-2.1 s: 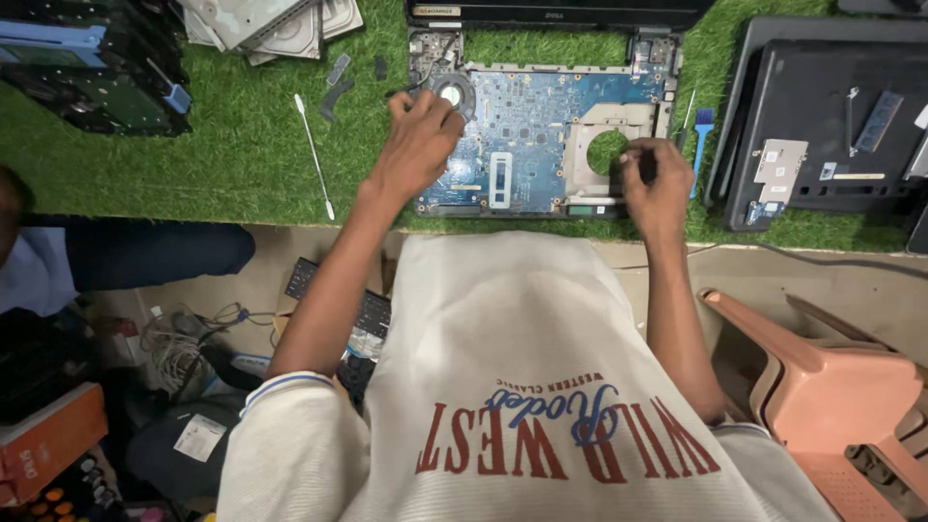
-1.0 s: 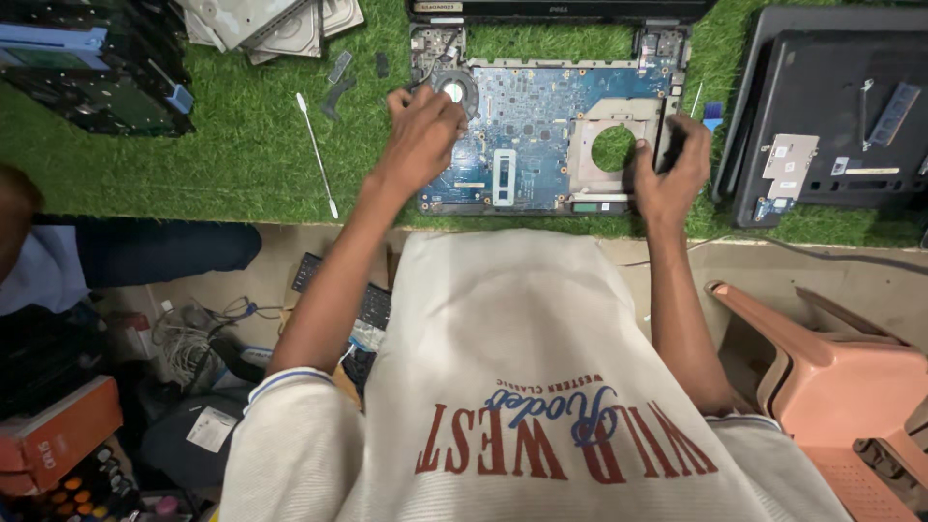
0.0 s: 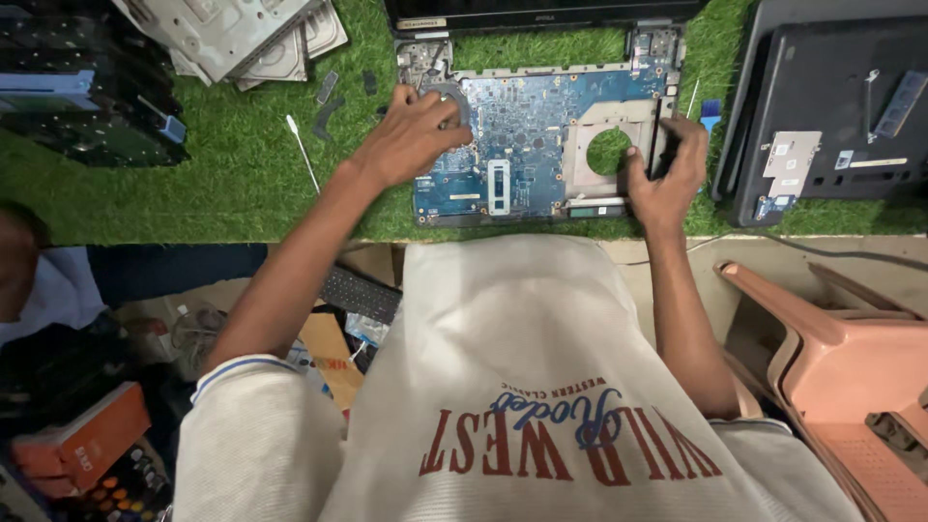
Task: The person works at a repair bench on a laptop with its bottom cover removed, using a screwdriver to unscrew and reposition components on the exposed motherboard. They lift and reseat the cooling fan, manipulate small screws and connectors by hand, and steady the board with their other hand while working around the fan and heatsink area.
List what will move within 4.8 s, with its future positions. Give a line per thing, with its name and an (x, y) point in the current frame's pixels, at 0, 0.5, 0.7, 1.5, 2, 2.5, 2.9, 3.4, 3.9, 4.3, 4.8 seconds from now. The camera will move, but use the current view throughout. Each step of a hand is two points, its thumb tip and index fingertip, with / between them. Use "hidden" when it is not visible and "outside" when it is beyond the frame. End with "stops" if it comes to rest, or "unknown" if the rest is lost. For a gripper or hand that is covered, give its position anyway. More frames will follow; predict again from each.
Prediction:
left hand: (443, 145)/(467, 144) (449, 152)/(467, 150) (442, 144)/(464, 143) (440, 152)/(444, 135) (441, 157)/(442, 141) (447, 156)/(445, 143) (450, 156)/(447, 146) stops
right hand: (637, 150)/(667, 123) (626, 160)/(660, 133) (635, 154)/(665, 129) (473, 164)/(462, 154) (464, 170)/(460, 157) (467, 168)/(463, 157) (480, 150)/(465, 138) (486, 142)/(475, 129) (484, 144)/(474, 129) (482, 149)/(472, 141) (481, 148)/(472, 137)

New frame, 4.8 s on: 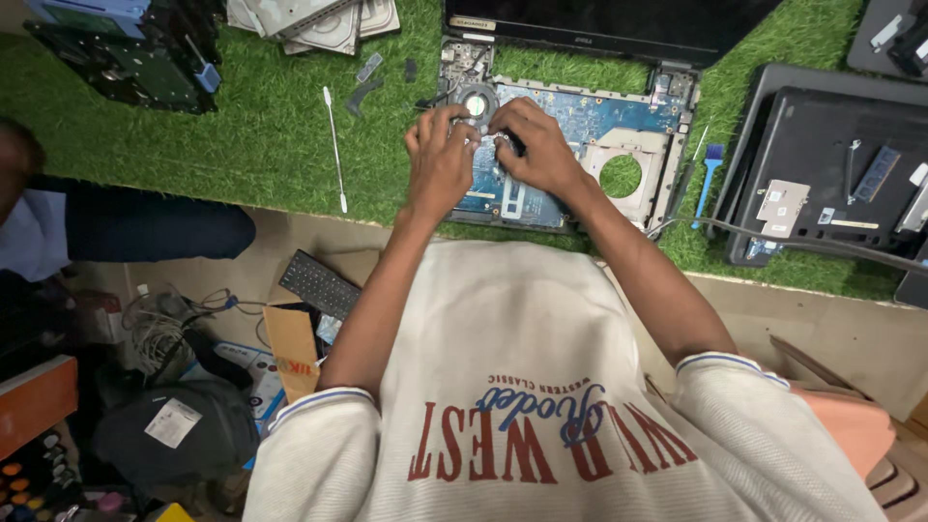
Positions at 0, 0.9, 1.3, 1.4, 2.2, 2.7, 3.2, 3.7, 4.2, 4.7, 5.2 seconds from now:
round laptop cooling fan: (476, 104) (475, 104) (477, 106) (479, 107) (472, 96) (471, 96) (484, 75) (497, 88) stops
short black cable with connector: (425, 103) (425, 103) hidden hidden hidden hidden hidden hidden (447, 79) (445, 89) (505, 95)
left hand: (472, 147)/(474, 138) (470, 144)/(473, 127) (448, 140)/(458, 117) (447, 140)/(457, 118) (445, 125)/(450, 104) (441, 132)/(452, 101) (463, 111)/(472, 85) (454, 71)/(421, 42) (435, 78)/(444, 58) (438, 91)/(446, 70) (499, 98)/(519, 87)
right hand: (502, 145)/(495, 132) (500, 148)/(491, 132) (485, 173)/(487, 163) (486, 174)/(488, 162) (463, 156)/(462, 140) (460, 156)/(461, 141) (478, 130)/(484, 118) (677, 123)/(684, 116) (681, 142)/(687, 137) stops

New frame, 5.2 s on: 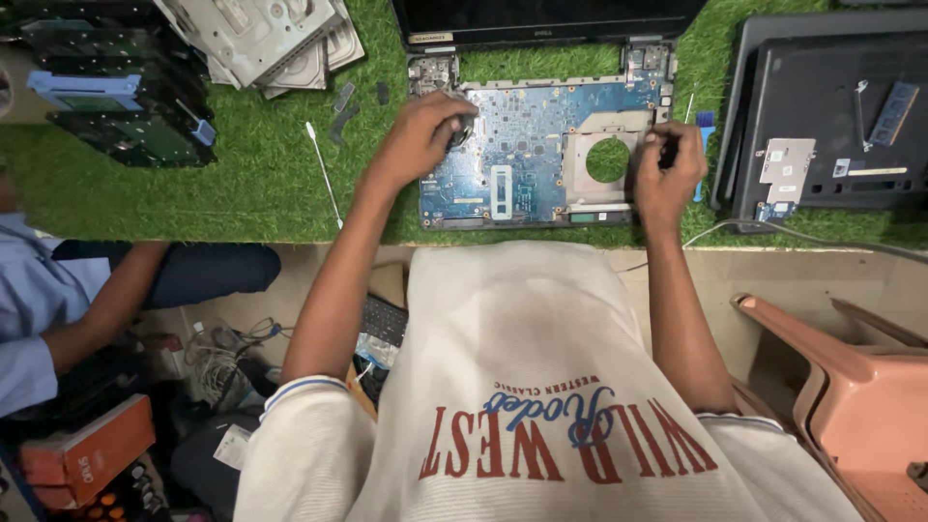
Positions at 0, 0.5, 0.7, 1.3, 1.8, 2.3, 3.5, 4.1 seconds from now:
short black cable with connector: (461, 122) (448, 115) (454, 114) (473, 131) stops
left hand: (457, 125)/(475, 111) (417, 140)/(447, 125) (436, 127)/(453, 121) (462, 128)/(466, 121) (463, 136)/(470, 128) (468, 125)/(468, 119) (469, 143)/(474, 126) (471, 143)/(472, 125)

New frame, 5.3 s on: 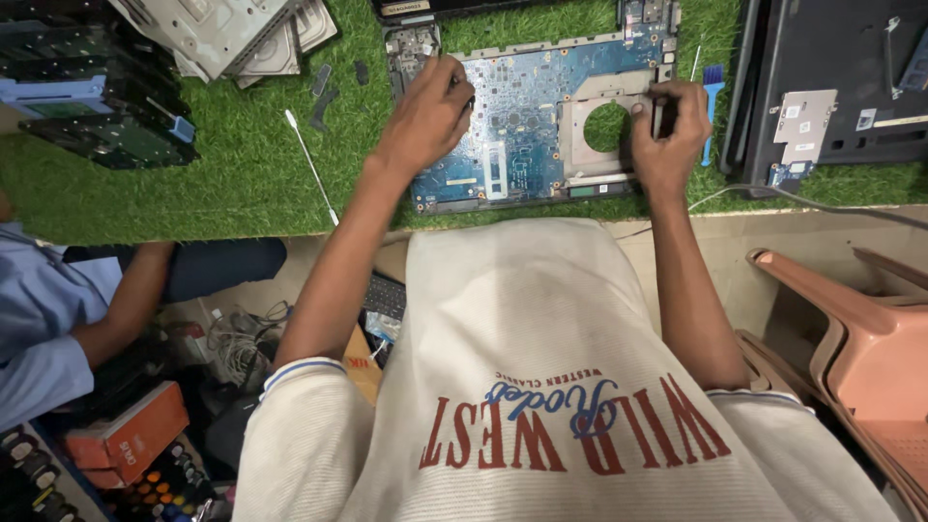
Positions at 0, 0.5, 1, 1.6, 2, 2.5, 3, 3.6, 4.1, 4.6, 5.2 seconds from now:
short black cable with connector: (467, 99) (474, 106) (428, 77) (398, 55) (398, 52) (436, 79) (463, 103) (464, 103) (464, 105) (469, 95) hidden
left hand: (464, 112)/(464, 98) (483, 121)/(479, 94) (432, 93)/(426, 66) (378, 45)/(388, 50) (374, 36)/(392, 37) (442, 76)/(435, 67) (463, 113)/(463, 96) (465, 113)/(467, 97) (461, 115)/(466, 100) (471, 103)/(467, 75) (456, 107)/(474, 56)

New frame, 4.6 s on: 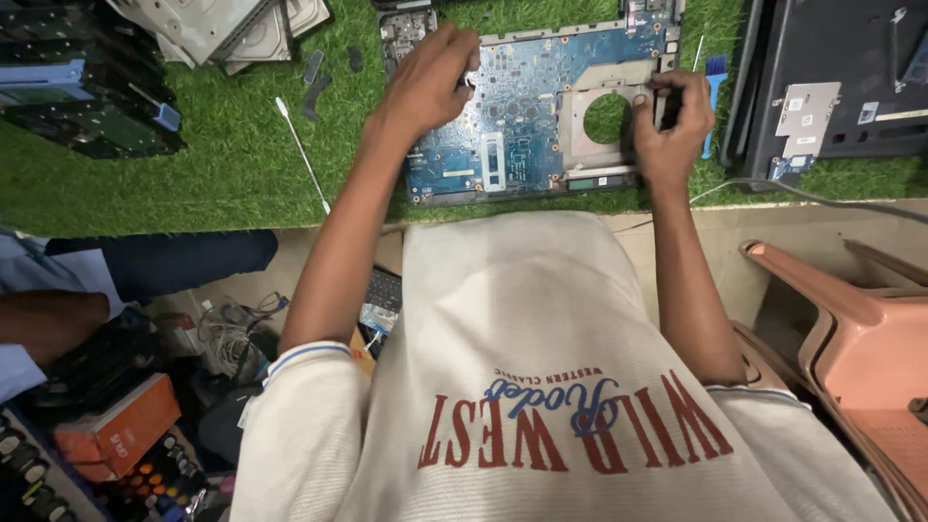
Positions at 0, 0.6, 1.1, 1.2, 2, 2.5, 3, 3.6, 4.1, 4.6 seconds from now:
left hand: (469, 92)/(466, 64) (454, 96)/(472, 43) (465, 87)/(470, 46) (469, 89)/(472, 43) (462, 91)/(473, 44) (464, 80)/(478, 42) (469, 102)/(468, 64) (464, 113)/(472, 97) (444, 75)/(449, 54) (452, 27)/(456, 11)
right hand: (644, 100)/(657, 83) (644, 98)/(658, 81) (573, 127)/(575, 109) (519, 139)/(510, 109) (486, 138)/(478, 99) (482, 135)/(478, 102) (597, 100)/(596, 75) (607, 117)/(610, 93) (604, 111)/(606, 90) (603, 109)/(607, 90)

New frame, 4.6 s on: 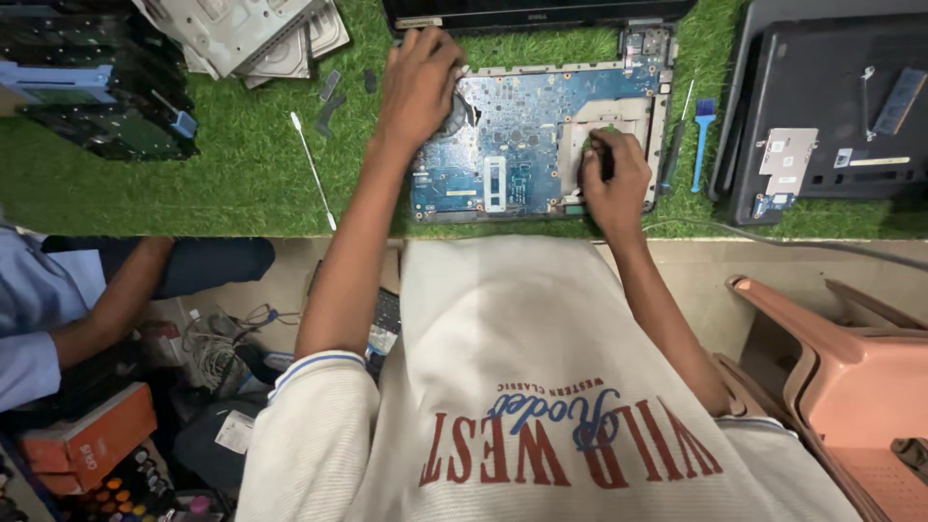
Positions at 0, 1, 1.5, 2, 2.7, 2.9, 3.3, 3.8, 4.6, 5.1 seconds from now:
left hand: (458, 69)/(462, 55) (455, 67)/(453, 59) (451, 74)/(466, 69) (452, 77)/(469, 68) (449, 79)/(470, 70) stops

